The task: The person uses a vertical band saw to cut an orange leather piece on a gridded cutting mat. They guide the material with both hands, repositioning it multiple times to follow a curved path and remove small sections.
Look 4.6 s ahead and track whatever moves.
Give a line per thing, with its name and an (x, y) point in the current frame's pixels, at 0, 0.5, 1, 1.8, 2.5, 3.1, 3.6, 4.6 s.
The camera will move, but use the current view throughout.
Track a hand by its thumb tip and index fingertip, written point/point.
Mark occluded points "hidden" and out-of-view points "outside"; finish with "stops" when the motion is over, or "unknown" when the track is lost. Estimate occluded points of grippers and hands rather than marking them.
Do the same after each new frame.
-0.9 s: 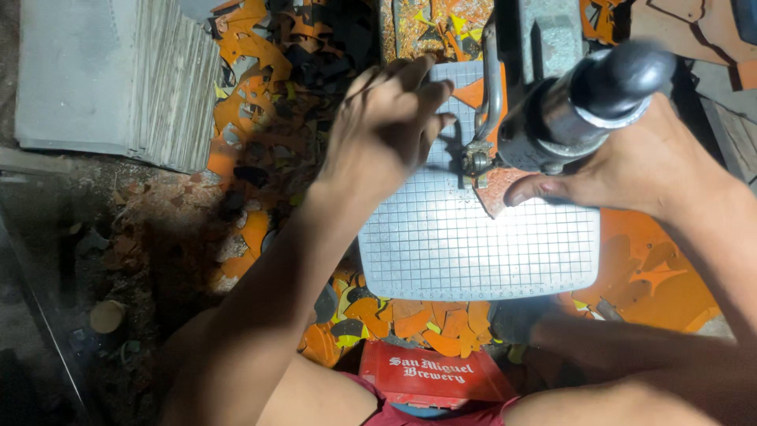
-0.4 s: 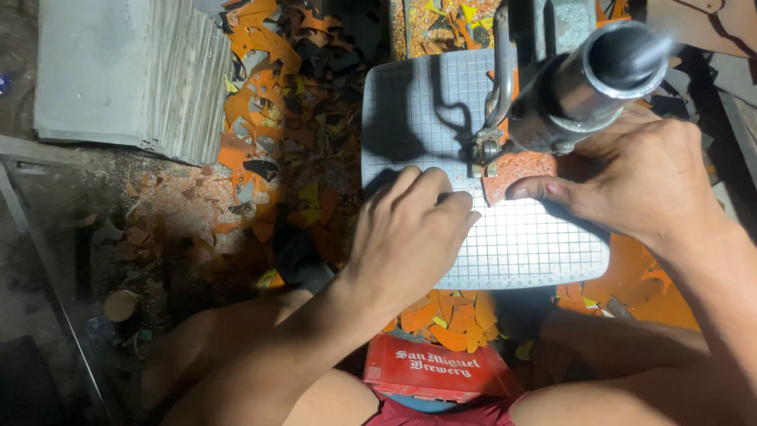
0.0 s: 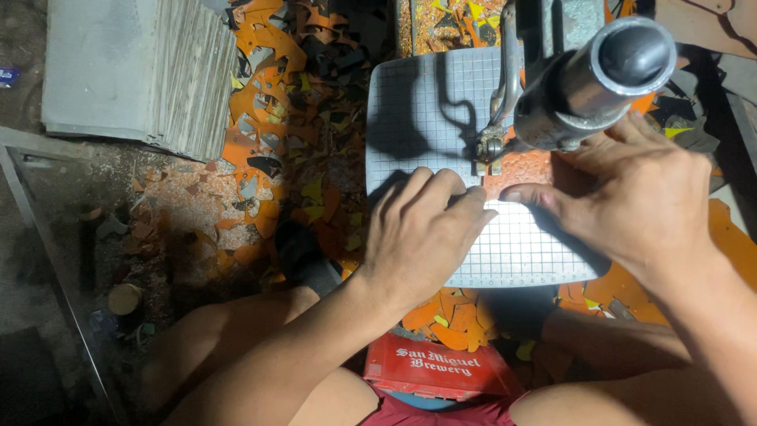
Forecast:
orange leather piece: (525, 168) (527, 168) (517, 159) (514, 140) (486, 67) (479, 66) (476, 28) (444, 167)
left hand: (489, 220)/(480, 199) (463, 203)/(474, 185) (455, 239)/(464, 189) (481, 238)/(458, 171) (417, 132)/(456, 83) (440, 105)/(460, 44) (426, 94)/(450, 45) (409, 231)/(435, 209)
right hand: (525, 197)/(562, 141) (522, 198)/(537, 155) (517, 183)/(539, 150) (517, 168)/(536, 152) (549, 147)/(544, 113) (550, 124)/(541, 106) (623, 78)/(620, 43) (547, 214)/(535, 188)

